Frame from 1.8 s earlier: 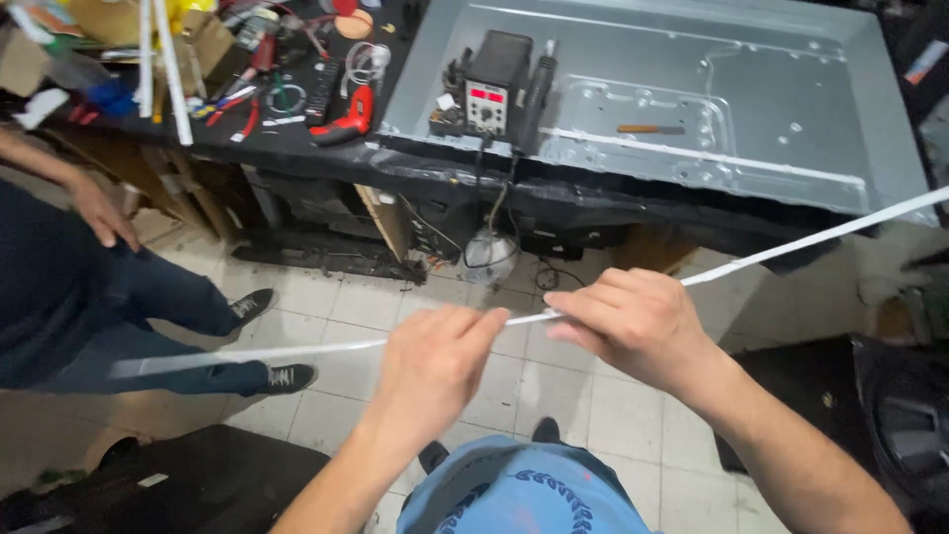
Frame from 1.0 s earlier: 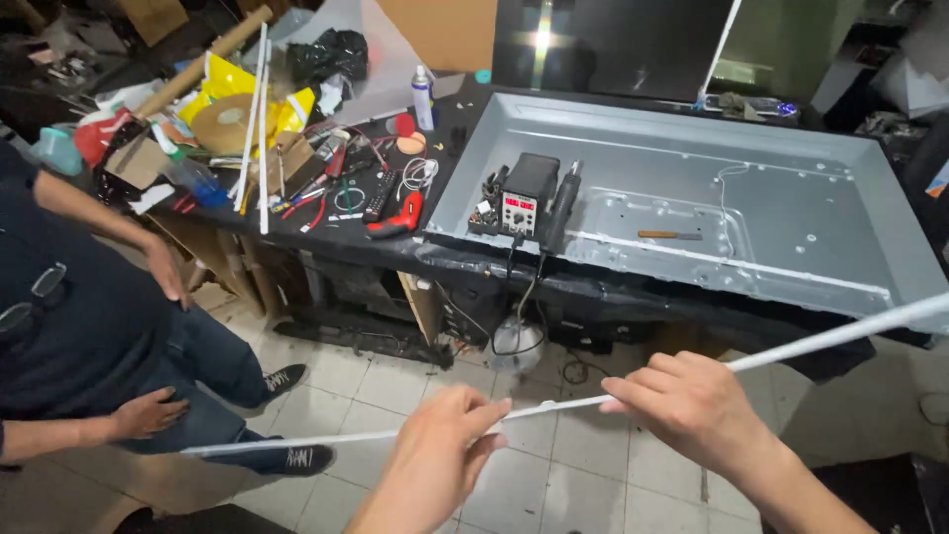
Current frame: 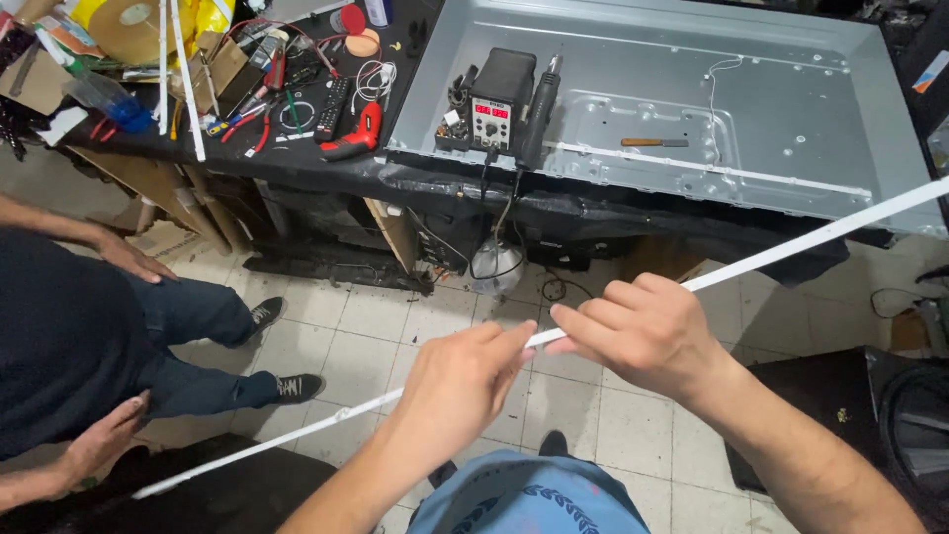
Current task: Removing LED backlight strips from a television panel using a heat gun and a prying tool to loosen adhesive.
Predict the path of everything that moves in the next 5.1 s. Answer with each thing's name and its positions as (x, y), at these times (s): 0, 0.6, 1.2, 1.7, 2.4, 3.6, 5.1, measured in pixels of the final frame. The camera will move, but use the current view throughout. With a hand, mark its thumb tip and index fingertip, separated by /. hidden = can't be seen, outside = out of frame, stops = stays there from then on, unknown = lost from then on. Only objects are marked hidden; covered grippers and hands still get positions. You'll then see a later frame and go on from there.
white LED backlight strip: (543, 338) (533, 330) (522, 341) (486, 341) (469, 343) (318, 109) (165, 24)
left hand: (524, 355)/(529, 325) (502, 357)/(509, 343) (486, 368)/(490, 347) (449, 369)/(455, 342) (414, 375)/(423, 358) (284, 344)/(280, 325) (168, 15)/(223, 34)
right hand: (546, 354)/(566, 313) (572, 322)/(592, 305) (608, 309)/(620, 295) (643, 281)/(646, 270) (673, 276)/(678, 267) (305, 126)/(298, 116) (307, 132)/(313, 136)

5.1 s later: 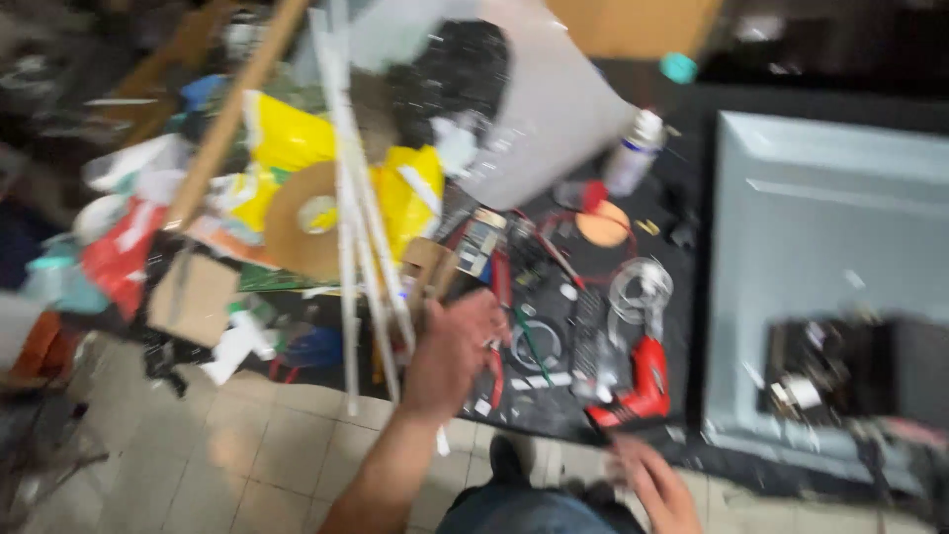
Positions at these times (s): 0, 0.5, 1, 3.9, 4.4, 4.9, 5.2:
left hand: (433, 304)/(494, 307) (685, 507)/(709, 509) outside outside outside outside outside/(912, 523)
right hand: (629, 459)/(608, 432) outside outside unknown

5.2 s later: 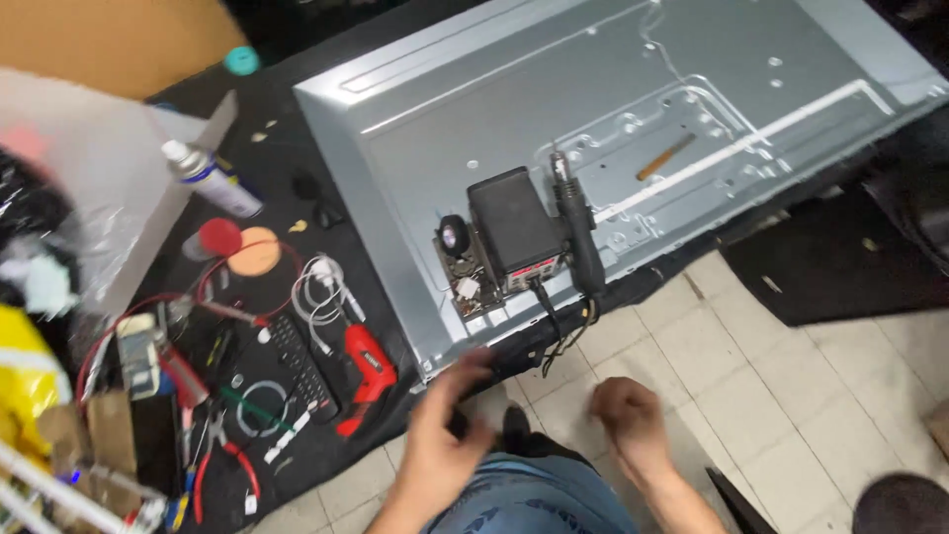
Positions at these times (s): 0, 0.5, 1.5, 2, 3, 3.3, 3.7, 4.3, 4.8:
black hot air rework station with heat gun: (515, 228) (515, 228) (509, 214) (476, 201) (429, 119) (428, 127) (433, 132) stops
wooden-handled prying knife: (666, 156) (666, 156) (666, 156) (666, 156) (666, 156) (666, 156) (666, 156) (643, 159) (678, 135)
beige power cord: hidden hidden (521, 145) (521, 145) (654, 84) (668, 78) (628, 123) (587, 166) (587, 166)
left hand: (477, 417)/(487, 372) (454, 324)/(466, 341) (557, 212)/(475, 198) (527, 202)/(462, 181) (469, 120)/(415, 105) (464, 128)/(416, 118) (469, 128)/(421, 116) (516, 186)/(474, 178) (606, 238)/(608, 251)
right hand: (602, 406)/(608, 417) (644, 368)/(626, 359) (681, 142)/(666, 138) (679, 174)/(662, 166) (682, 92)/(654, 85) (682, 80)/(666, 85) (656, 133)/(639, 120) (653, 162)/(637, 166) (659, 195)/(647, 193)

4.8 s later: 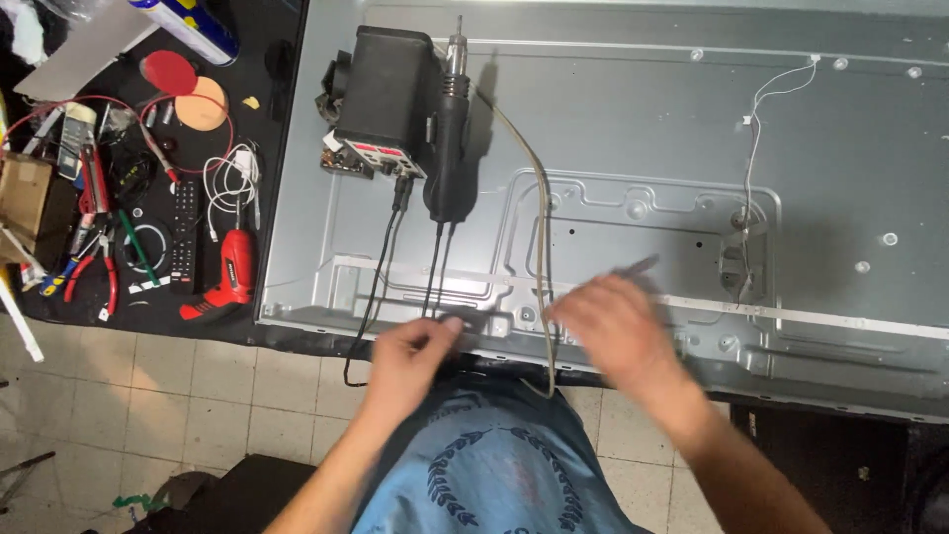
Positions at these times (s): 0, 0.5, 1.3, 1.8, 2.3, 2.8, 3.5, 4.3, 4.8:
wooden-handled prying knife: (623, 274) (447, 317) (308, 280) (322, 283) (353, 282) (358, 281) (356, 280) (334, 279) (305, 272)
left hand: (463, 325)/(460, 338) (429, 327)/(438, 328) (303, 291)/(298, 290) (313, 292)/(306, 288) (346, 291)/(337, 291) (353, 287)/(347, 292) (349, 287)/(344, 290) (322, 289)/(315, 291) (297, 289)/(282, 288)
right hand: (558, 319)/(544, 311) (479, 390)/(472, 380) (418, 309)/(410, 294) (408, 302)/(419, 273) (418, 280)/(425, 259) (421, 276)/(429, 264) (438, 289)/(431, 268) (444, 288)/(432, 268) (382, 288)/(376, 271)

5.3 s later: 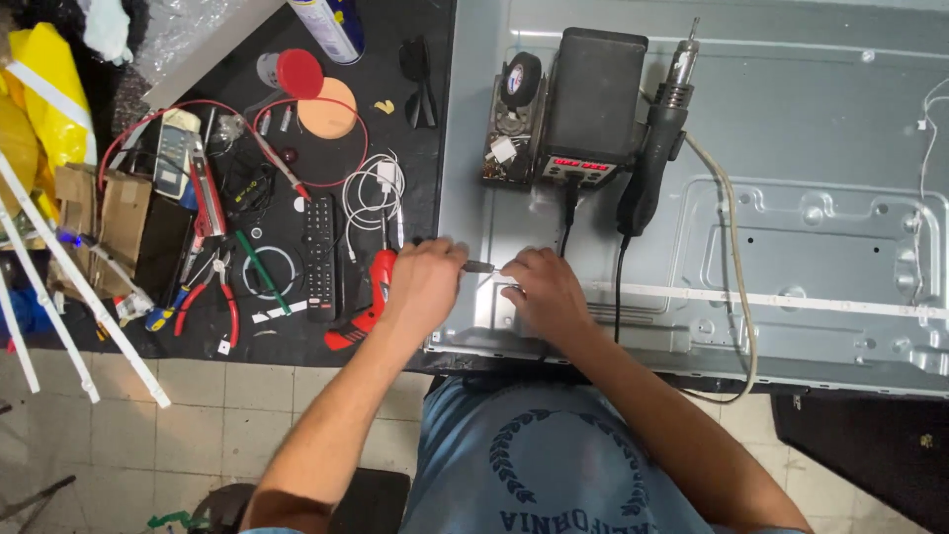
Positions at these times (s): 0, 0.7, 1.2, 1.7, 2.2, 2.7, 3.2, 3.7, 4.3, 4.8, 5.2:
wooden-handled prying knife: (469, 266) (489, 251) (487, 258) (490, 258) (493, 259) (505, 263) (526, 273) (522, 264) hidden hidden hidden
left hand: (459, 268)/(460, 268) (485, 241)/(472, 246) (500, 249)/(479, 243) (515, 285)/(489, 275) (498, 247)/(474, 247) (506, 258)/(491, 253) (528, 276)/(509, 272) (522, 266)/(499, 260) (534, 268)/(517, 259) (548, 275)/(532, 261) (550, 279)/(537, 265)
right hand: (505, 291)/(504, 271) (505, 286)/(516, 273) (504, 289)/(514, 273) (508, 293)/(513, 271) (530, 294)/(542, 273) (553, 300)/(565, 286) (558, 301)/(563, 288) (560, 293)/(569, 279) (567, 300)/(566, 285) (550, 304)/(560, 301) (551, 309)/(559, 305)

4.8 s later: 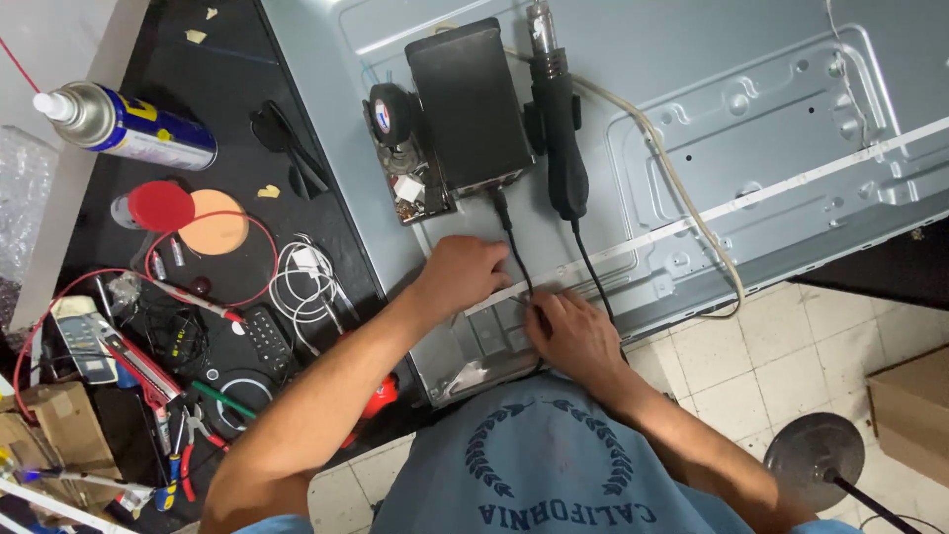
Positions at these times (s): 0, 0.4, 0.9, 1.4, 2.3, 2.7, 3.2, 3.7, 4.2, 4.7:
wooden-handled prying knife: hidden hidden (494, 275) (495, 283) (496, 281) (496, 283) (495, 283) (475, 287) stops
left hand: (511, 277)/(490, 271) (515, 280)/(496, 273) (492, 271)/(471, 272) (494, 274)/(473, 280) (493, 276)/(472, 282) (496, 279)/(474, 287) (492, 278)/(468, 284) (221, 384)/(218, 393) (501, 444)/(511, 472) (401, 412)/(398, 419)
right hand: (524, 310)/(533, 302) (528, 313)/(534, 306) (521, 321)/(507, 299) (512, 328)/(504, 305) (509, 323)/(502, 308) (510, 324)/(501, 305) (524, 326)/(515, 301) (547, 354)/(528, 343) (579, 379)/(555, 366) (612, 329)/(597, 307)

